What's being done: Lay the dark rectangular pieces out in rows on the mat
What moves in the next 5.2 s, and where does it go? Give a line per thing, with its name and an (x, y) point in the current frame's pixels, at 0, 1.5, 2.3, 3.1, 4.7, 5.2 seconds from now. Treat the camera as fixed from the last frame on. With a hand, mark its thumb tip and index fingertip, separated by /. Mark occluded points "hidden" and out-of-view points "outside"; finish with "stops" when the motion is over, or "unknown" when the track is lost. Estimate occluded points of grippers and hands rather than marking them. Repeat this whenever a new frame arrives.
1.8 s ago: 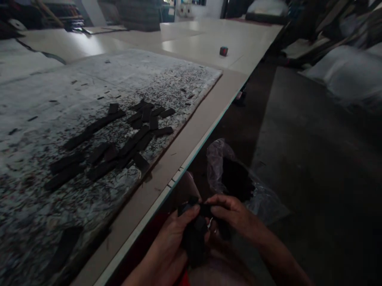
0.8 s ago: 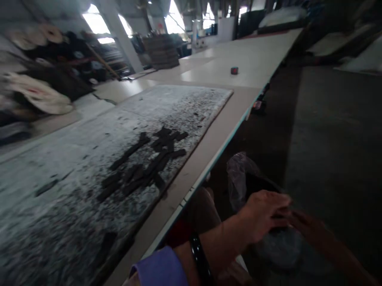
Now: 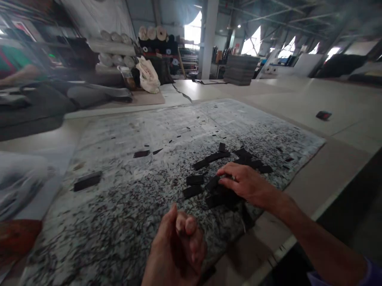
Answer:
bunch of dark rectangular pieces: (216, 189) (202, 186) (200, 194) (219, 203) outside outside
left hand: (177, 209)/(180, 231) (189, 218)/(190, 233) (190, 211)/(188, 235) (192, 212)/(194, 239) unknown
right hand: (221, 181)/(216, 178) (197, 183)/(199, 180) (199, 196)/(191, 192) (220, 208)/(213, 199) outside unknown

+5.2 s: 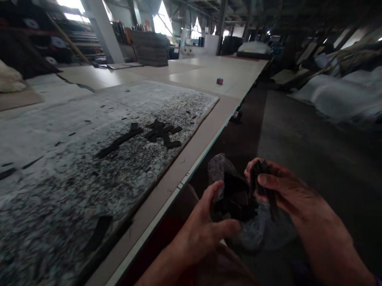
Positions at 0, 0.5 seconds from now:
bunch of dark rectangular pieces: (256, 184) (241, 191)
left hand: (242, 227)/(226, 188) (227, 210)/(228, 206)

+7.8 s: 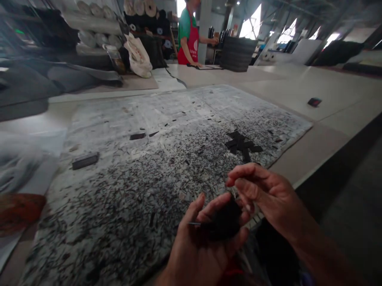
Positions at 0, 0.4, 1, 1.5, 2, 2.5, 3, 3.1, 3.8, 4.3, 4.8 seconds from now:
bunch of dark rectangular pieces: (222, 222) (224, 225) (251, 232) (256, 243) (248, 242) (241, 245) (241, 244) (242, 243) (240, 262) (239, 253) (242, 263)
left hand: (207, 196)/(228, 198) (210, 198)/(232, 202) (240, 222)/(264, 238) (252, 232)/(261, 236) (253, 240)/(254, 241) (254, 244)/(249, 248) (243, 236)/(251, 256) (242, 234)/(251, 256) (253, 265)/(251, 279) (260, 263)/(257, 254) (255, 267)/(248, 279)
right hand: (233, 184)/(228, 182) (236, 214)/(229, 203) (269, 225)/(263, 220) (266, 233)/(263, 229) (258, 235)/(257, 233) (258, 247)/(250, 242) (254, 239)/(244, 233) (255, 237)/(244, 231) (262, 267)/(260, 275) (255, 254)/(253, 263) (262, 265)/(257, 276)

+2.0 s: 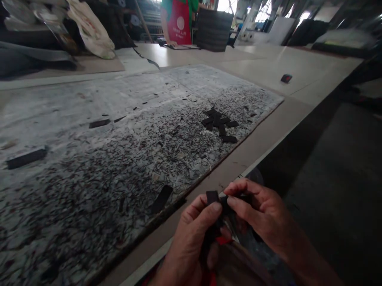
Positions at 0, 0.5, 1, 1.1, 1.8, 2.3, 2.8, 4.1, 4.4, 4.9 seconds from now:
bunch of dark rectangular pieces: (217, 207) (210, 211) (210, 210) (211, 209) (212, 226) (210, 218) (213, 227) (211, 217) (210, 213) (207, 213)
left hand: (222, 204)/(223, 205) (222, 207)/(220, 212) (213, 202)/(219, 218) (211, 200)/(219, 218) (223, 226)/(221, 238) (227, 222)/(226, 216) (225, 227)/(218, 239) (217, 214)/(214, 224) (211, 208)/(214, 218) (212, 212)/(212, 216)
right hand: (226, 199)/(226, 197) (225, 209)/(219, 206) (222, 202)/(214, 200) (222, 201)/(215, 198) (231, 226)/(229, 232) (224, 216)/(223, 224) (231, 224)/(227, 234) (218, 217)/(224, 225) (216, 219)/(223, 223) (214, 220)/(226, 225)

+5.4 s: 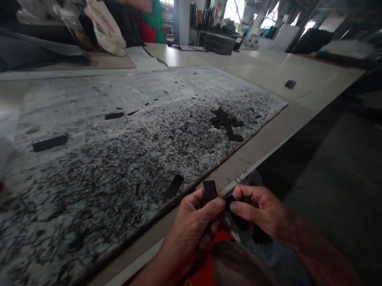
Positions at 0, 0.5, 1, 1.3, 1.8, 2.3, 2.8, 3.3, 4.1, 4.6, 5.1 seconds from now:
bunch of dark rectangular pieces: (218, 198) (222, 199) (233, 200) (235, 201) (236, 200) (229, 198) (228, 195) (229, 199) (253, 208) (238, 220) (238, 222)
left hand: (225, 197)/(225, 199) (238, 207)/(236, 208) (216, 187)/(228, 200) (225, 193)/(228, 202) (233, 203)/(233, 220) (226, 196)/(222, 206) (230, 197)/(222, 206) (230, 198)/(222, 208) (233, 193)/(247, 204) (217, 178)/(239, 181) (219, 178)/(241, 180)
right hand: (228, 205)/(233, 213) (226, 201)/(226, 202) (232, 190)/(238, 200) (235, 190)/(241, 202) (235, 192)/(242, 203) (239, 189)/(230, 188) (233, 203)/(237, 213) (240, 203)/(246, 214) (248, 181)/(243, 189) (236, 224)/(239, 220) (234, 215)/(233, 211)

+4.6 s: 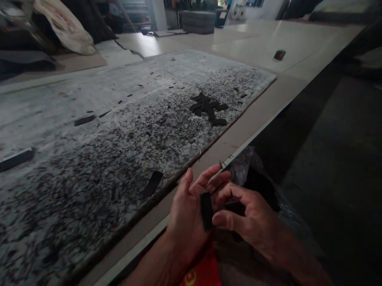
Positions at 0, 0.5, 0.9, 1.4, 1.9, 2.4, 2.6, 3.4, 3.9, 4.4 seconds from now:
bunch of dark rectangular pieces: (216, 211) (217, 212) (217, 210) (228, 197) (226, 198) (226, 200) (227, 197) (229, 198) (229, 205) (228, 207)
left hand: (194, 169)/(219, 169) (195, 170)/(220, 168) (195, 170)/(221, 167) (225, 196)/(229, 196) (227, 197)/(229, 198) (226, 198)/(231, 201) (226, 197)/(228, 193) (226, 201)/(228, 216) (230, 207)/(229, 222) (227, 209)/(235, 218)
right hand: (213, 214)/(219, 209) (212, 206)/(212, 201) (210, 208)/(214, 204) (229, 183)/(234, 195) (226, 192)/(230, 200) (225, 194)/(230, 202) (226, 188)/(235, 198) (231, 185)/(239, 197) (226, 196)/(234, 206) (228, 191)/(235, 203)

